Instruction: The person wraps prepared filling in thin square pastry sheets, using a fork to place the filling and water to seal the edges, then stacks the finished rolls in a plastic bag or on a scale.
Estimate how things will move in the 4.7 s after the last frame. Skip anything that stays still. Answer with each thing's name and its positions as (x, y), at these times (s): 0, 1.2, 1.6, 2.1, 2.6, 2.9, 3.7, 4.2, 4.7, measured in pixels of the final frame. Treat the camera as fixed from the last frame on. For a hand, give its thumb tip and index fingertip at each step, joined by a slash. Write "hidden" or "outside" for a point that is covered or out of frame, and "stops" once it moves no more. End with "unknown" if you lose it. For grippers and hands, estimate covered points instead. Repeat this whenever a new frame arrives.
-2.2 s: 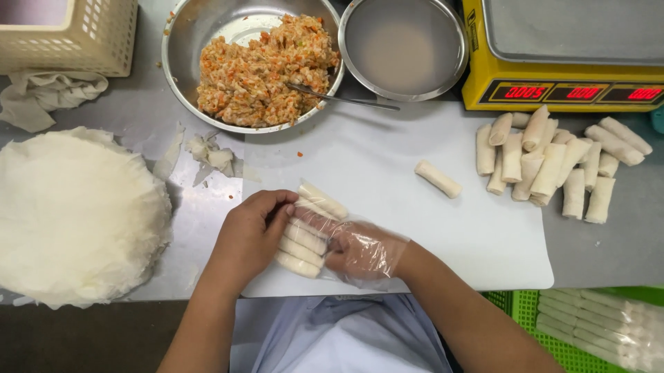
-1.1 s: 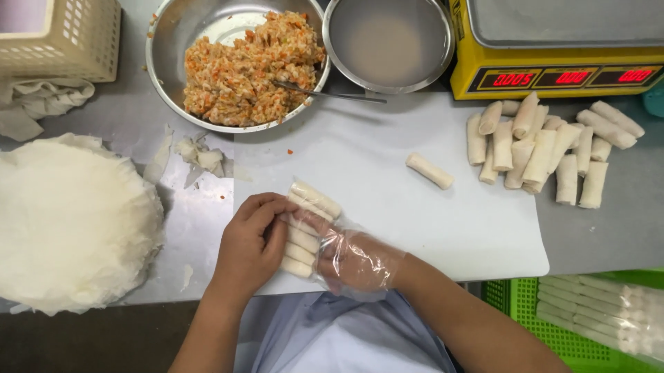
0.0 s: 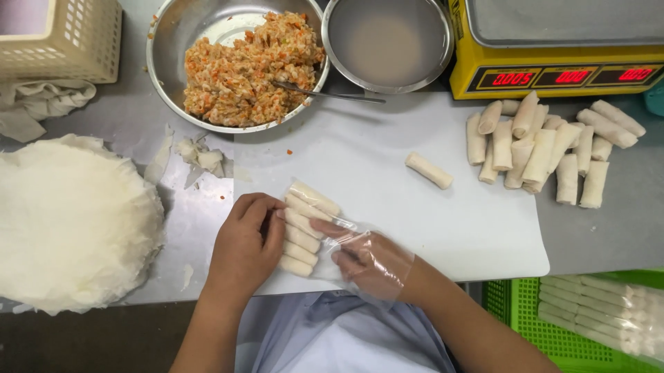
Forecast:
clear plastic bag of spring rolls: (320, 236) (314, 237) (316, 236) (312, 236) (315, 235) (338, 238) (547, 156) outside outside
handful of spring rolls: (547, 156) (547, 156) (547, 156) (547, 156) (547, 156) (547, 156) (547, 156) (547, 156) (591, 135)
left hand: (275, 214)/(281, 208) (347, 296)/(351, 291) (287, 240)/(270, 214) (294, 255)/(276, 202) (299, 221)/(304, 194) (347, 261)/(335, 195) (371, 245)/(363, 202) (342, 266)/(340, 245) (336, 254)/(338, 251)
right hand: (338, 254)/(314, 222) (335, 289)/(324, 290) (348, 291)/(317, 265) (350, 256)/(335, 224) (348, 264)/(325, 242) (409, 292)/(391, 264) (641, 105)/(650, 90) (632, 92)/(618, 89) (577, 138)/(591, 117)

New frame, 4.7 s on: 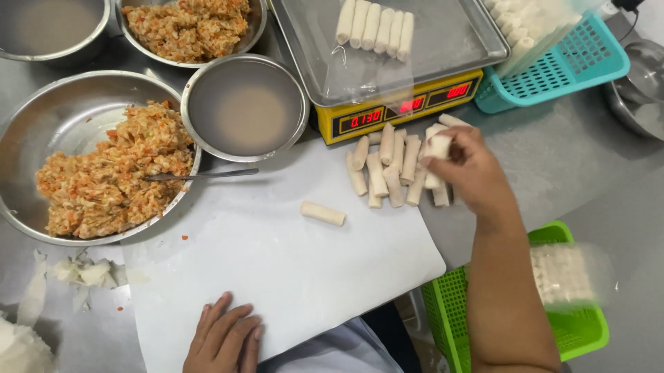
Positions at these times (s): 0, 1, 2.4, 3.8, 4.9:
single spring roll: (323, 213) (323, 213) (314, 217) (347, 61) (326, 59)
handful of spring rolls: (436, 153) (407, 30) (377, 52) stops
single spring roll: hidden hidden (319, 204) (364, 56) hidden
left hand: (254, 326)/(257, 322) (245, 328)/(249, 325) (243, 330)/(248, 326) (241, 333)/(245, 330) (238, 334)/(242, 331)
right hand: (422, 161)/(430, 139) (398, 28)/(409, 7) (325, 227)/(323, 209) (430, 84)/(427, 103) (338, 72)/(338, 51)

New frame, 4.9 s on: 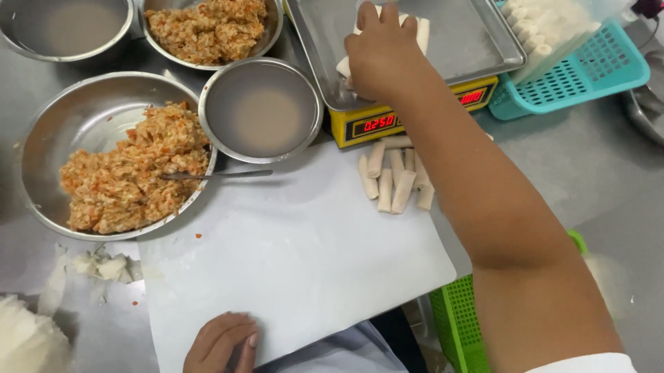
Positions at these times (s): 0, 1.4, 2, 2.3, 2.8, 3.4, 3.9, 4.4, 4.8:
clear plastic bag of spring rolls: (413, 33) (402, 37) (395, 45) (391, 109) (344, 235) stops
single spring roll: (348, 64) (379, 56) (377, 57) (371, 146) (333, 274) (362, 251) (343, 253) (329, 270) (527, 171)
handful of spring rolls: (398, 58) (398, 58) (404, 72) (412, 147) (368, 249) (374, 259) (362, 239) (363, 242) (360, 251)
left hand: (253, 330)/(257, 328) (364, 62)/(357, 57) (388, 51)/(366, 43) (387, 158)/(370, 130) (329, 267)/(324, 252) (357, 229)/(352, 221) (341, 243)/(338, 221) (322, 262)/(320, 244) (295, 315)/(299, 293)
right hand: (359, 77)/(360, 56) (433, 26)/(442, 13) (396, 43)/(419, 3) (409, 149)/(427, 96) (342, 253)/(349, 231) (388, 234)/(381, 222) (354, 244)/(363, 213) (375, 224)/(360, 210) (523, 182)/(545, 168)

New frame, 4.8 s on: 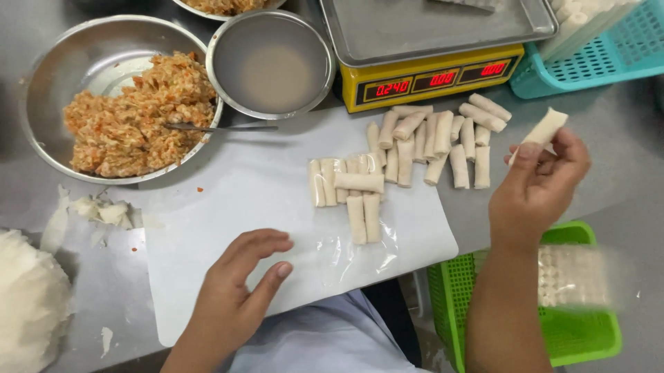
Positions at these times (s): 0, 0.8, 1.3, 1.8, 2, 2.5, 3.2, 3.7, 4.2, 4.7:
thin pastry sheet: hidden hidden hidden outside outside outside (148, 292) stops
metal fork: (220, 128) (220, 128) (220, 128) (220, 128) (220, 128) (220, 128) (220, 128) (204, 130) (197, 147) (274, 271)
left hand: (285, 265)/(292, 245) (32, 345)/outside (48, 326)/(5, 317) outside outside outside (215, 324)/(206, 292) (242, 272)/(226, 232) (202, 200)/(205, 193) (221, 344)/(211, 313)
right hand: (534, 147)/(559, 134) (260, 243)/(246, 219) (66, 289)/(64, 279) (46, 301)/outside (67, 304)/(29, 299) outside (277, 227)/(254, 215) (243, 134)/(222, 127) (222, 146)/(193, 144) (279, 267)/(318, 279)

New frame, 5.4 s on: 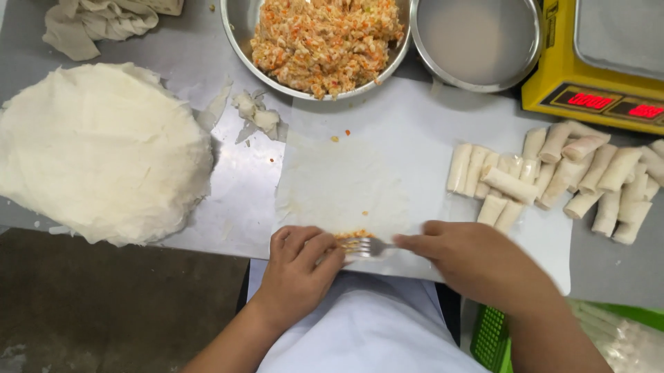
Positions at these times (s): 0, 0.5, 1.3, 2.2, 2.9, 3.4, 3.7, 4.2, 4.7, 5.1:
thin pastry sheet: (345, 199) (345, 199) (328, 195) (333, 205) (330, 191) (345, 187) (337, 180) (347, 169) (336, 221) (331, 245)
metal fork: (392, 246) (398, 157) (413, 106) (400, 88) stops
left hand: (334, 245)/(335, 257) (333, 250)/(338, 262) (333, 241)/(331, 238) (315, 234)/(319, 224) (323, 227)/(310, 205) (331, 237)/(342, 223) (330, 220)/(345, 216) (342, 196)/(339, 188) (335, 243)/(336, 231) (326, 264)/(328, 265)
right hand: (434, 256)/(392, 242) (426, 171)/(407, 152) (455, 147)/(425, 110) (368, 210)/(372, 213) (359, 242)/(341, 208) (379, 227)/(360, 211) (354, 235)/(347, 216) (373, 167)/(369, 144) (404, 134)/(432, 103) (364, 198)/(307, 182)

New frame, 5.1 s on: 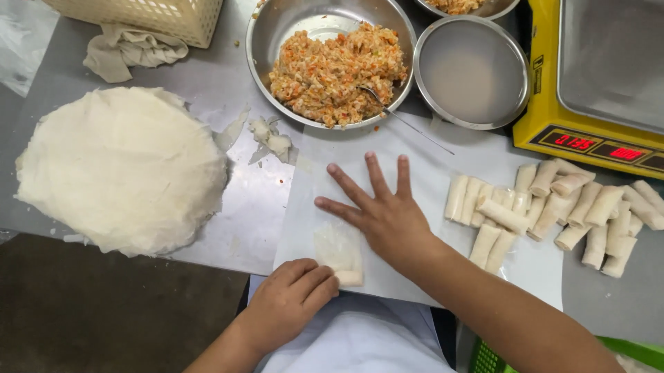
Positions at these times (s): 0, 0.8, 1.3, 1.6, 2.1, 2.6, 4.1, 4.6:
thin pastry sheet: (340, 259) (342, 255) (341, 246) (343, 238) (347, 235) (516, 207) stops
metal fork: (405, 121) (405, 121) (405, 121) (405, 121) (405, 121) (405, 121) (401, 117) (365, 107)
thin pastry sheet: (121, 169) (121, 169) (121, 169) (121, 169) (121, 169) (129, 166) (359, 231) (352, 228)
left hand: (330, 280)/(332, 281) (336, 259)/(330, 258) (328, 245)/(323, 247) (338, 240)/(334, 240) (322, 207)/(321, 201) (128, 164)/(120, 171) (388, 316)/(407, 270) (239, 111)/(273, 103)
right hand: (368, 220)/(316, 200) (354, 263)/(350, 259) (357, 249)/(350, 245) (349, 232)/(352, 237) (348, 247)/(355, 233) (500, 211)/(533, 192) (427, 139)/(413, 108) (395, 134)/(373, 114)

